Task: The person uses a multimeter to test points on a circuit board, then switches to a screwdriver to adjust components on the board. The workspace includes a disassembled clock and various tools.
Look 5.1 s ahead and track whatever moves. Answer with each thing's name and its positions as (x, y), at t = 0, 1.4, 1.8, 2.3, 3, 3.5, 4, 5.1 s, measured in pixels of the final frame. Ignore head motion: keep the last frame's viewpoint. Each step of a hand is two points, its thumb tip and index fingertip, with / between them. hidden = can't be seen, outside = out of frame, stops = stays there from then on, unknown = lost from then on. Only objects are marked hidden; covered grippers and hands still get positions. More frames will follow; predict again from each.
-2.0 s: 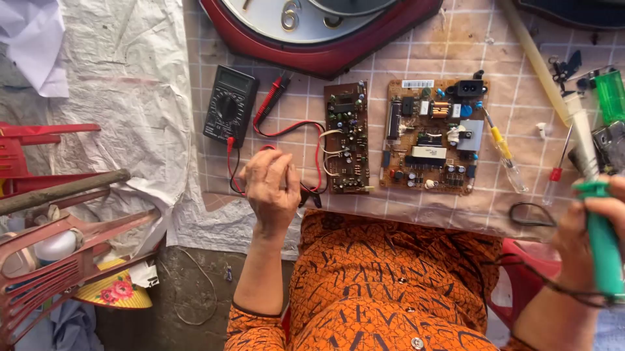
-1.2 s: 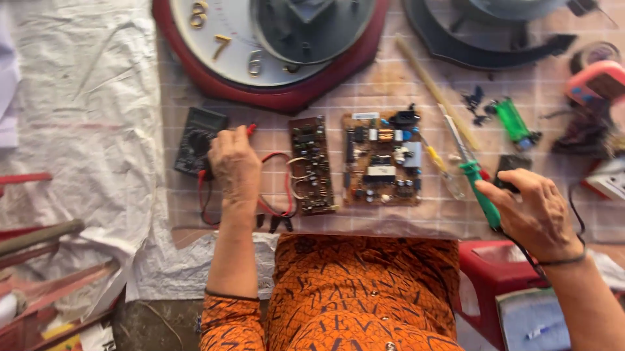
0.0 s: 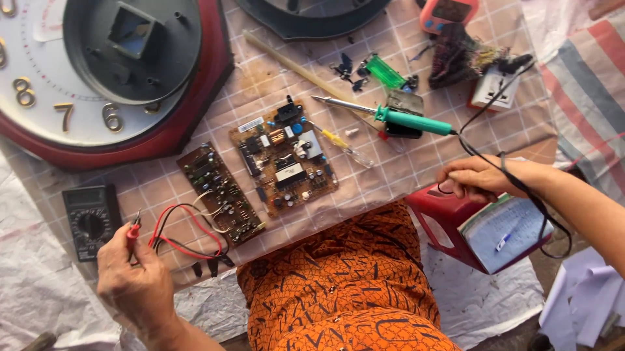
red multimeter probe: (133, 234) (222, 224) (180, 199) (180, 199) (183, 192) (185, 199) (43, 300) (258, 216)
black multimeter probe: hidden (384, 183) (413, 163) (398, 161) (391, 151) (378, 154) (399, 146) (354, 191)
black multimeter: (93, 222) (93, 222) (93, 217) (109, 218) (109, 225) stops
left hand: (133, 234)/(130, 225) (202, 249)/(198, 230) (81, 240)/(62, 229) (102, 239)/(89, 223) (188, 206)/(165, 198) (186, 209)/(171, 190) (66, 315)/(41, 300) (251, 225)/(255, 221)
right hand: (450, 172)/(438, 181) (387, 175)/(380, 176) (415, 157)/(411, 158) (402, 148)/(395, 160) (387, 161)/(386, 158) (381, 188)/(377, 166) (420, 179)/(412, 164) (371, 196)/(369, 196)

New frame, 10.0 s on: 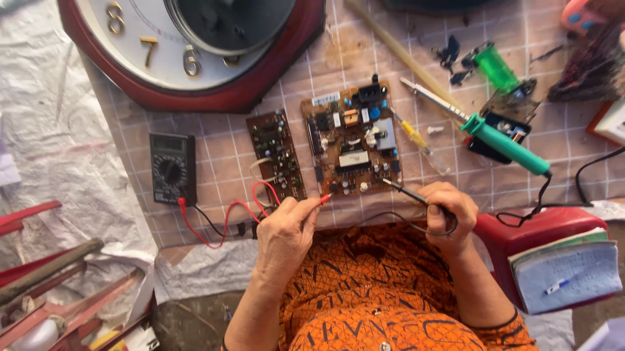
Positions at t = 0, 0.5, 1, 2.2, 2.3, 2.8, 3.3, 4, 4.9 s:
red multimeter probe: (322, 200) (314, 199) (313, 197) (255, 205) (242, 215) (204, 257) (253, 228) (261, 227) (259, 225)
black multimeter probe: (413, 195) (419, 194) (417, 194) (420, 192) (424, 192) (372, 227) (327, 216) (316, 213) (319, 211)
left hand: (316, 203)/(321, 202) (303, 211)/(311, 205) (305, 212)/(311, 202) (257, 229)/(260, 210) (235, 236)/(238, 216) (194, 275)/(195, 263) (249, 236)/(251, 227) (257, 239)/(259, 227) (256, 234)/(257, 224)
right hand: (432, 204)/(428, 201) (438, 204)/(435, 204) (431, 202)/(430, 201) (438, 197)/(437, 199) (443, 200)/(442, 201) (394, 243)/(391, 231) (343, 226)/(341, 222) (330, 226)/(325, 221) (333, 221)/(331, 219)

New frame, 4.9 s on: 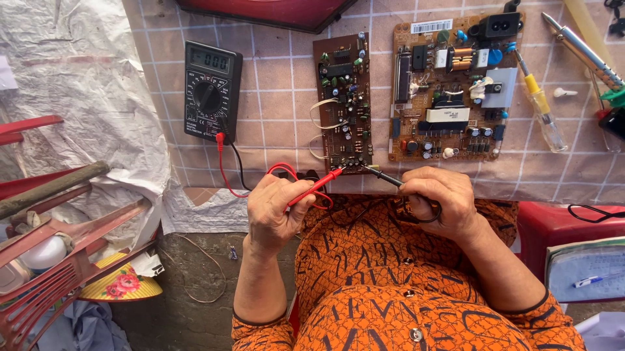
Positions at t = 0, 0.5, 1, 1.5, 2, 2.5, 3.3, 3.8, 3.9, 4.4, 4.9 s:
red multimeter probe: (316, 186) (309, 191) (313, 190) (296, 170) (319, 98) (399, 57) (301, 51) (306, 53) (307, 52) (298, 63) (289, 95)
black multimeter probe: (391, 180) (390, 184) (389, 184) (405, 182) (527, 85) (569, 57) (413, 75) (399, 67) (393, 68) (393, 73) (379, 84)
left hand: (314, 197)/(313, 184) (307, 202)/(305, 189) (328, 189)/(325, 184) (308, 168)/(307, 163) (329, 97)/(328, 92) (416, 63)/(420, 51) (317, 51)/(317, 50) (326, 55)/(326, 49) (327, 55)/(327, 49) (316, 65)/(313, 62) (302, 93)/(297, 92)
right hand: (410, 195)/(402, 191) (411, 200)/(404, 195) (408, 197)/(403, 195) (425, 197)/(418, 191) (557, 98)/(538, 104) (623, 50)/(583, 65) (425, 80)/(421, 75) (412, 73)/(402, 71) (411, 75)/(400, 74) (411, 79)/(400, 78) (398, 87)/(387, 88)

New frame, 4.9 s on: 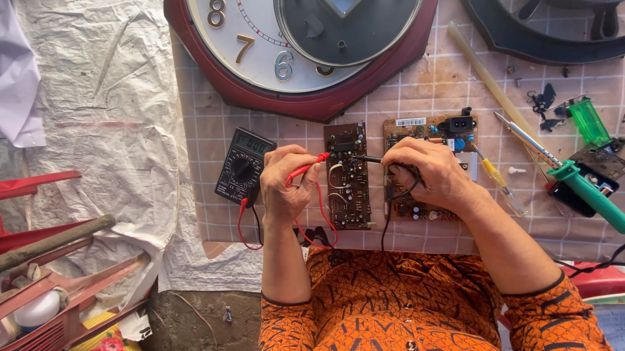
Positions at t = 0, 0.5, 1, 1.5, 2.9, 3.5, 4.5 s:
left hand: (319, 164)/(315, 164) (319, 162)/(316, 163) (319, 163)/(317, 164) (320, 164)/(317, 167) (322, 172)/(321, 176) (321, 171)/(318, 176) (313, 167)/(312, 172)
right hand: (390, 163)/(382, 163) (392, 162)/(385, 163) (395, 164)/(388, 165) (395, 167)/(389, 170) (395, 170)/(388, 174) stops

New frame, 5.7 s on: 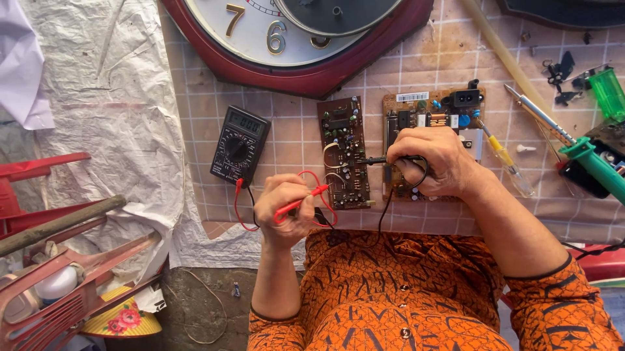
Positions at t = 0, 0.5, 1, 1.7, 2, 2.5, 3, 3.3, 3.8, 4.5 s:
red multimeter probe: (303, 200) (316, 195) (307, 195) (314, 196) (318, 197) (320, 191) (312, 205) (319, 207) (319, 209) (325, 209)
black multimeter probe: (378, 160) (373, 164) (374, 164) (374, 165) (374, 169) (371, 168) (378, 171) (376, 170) (376, 179) (375, 181)
left hand: (312, 194)/(311, 196) (325, 190)/(322, 190) (315, 190)/(312, 192) (324, 192)/(320, 192) (326, 194)/(323, 194) (328, 187)/(325, 189) (324, 202)/(320, 202) (330, 204)/(327, 203) (330, 206)/(327, 205) (337, 206)/(333, 206)
right hand: (395, 157)/(389, 163) (384, 163)/(380, 166) (384, 164)/(381, 166) (386, 165)/(383, 168) (385, 168)/(383, 171) (382, 167)/(381, 170) (387, 168)/(387, 172) (385, 167)/(386, 170) (388, 176)/(388, 180) (386, 180)/(386, 184)

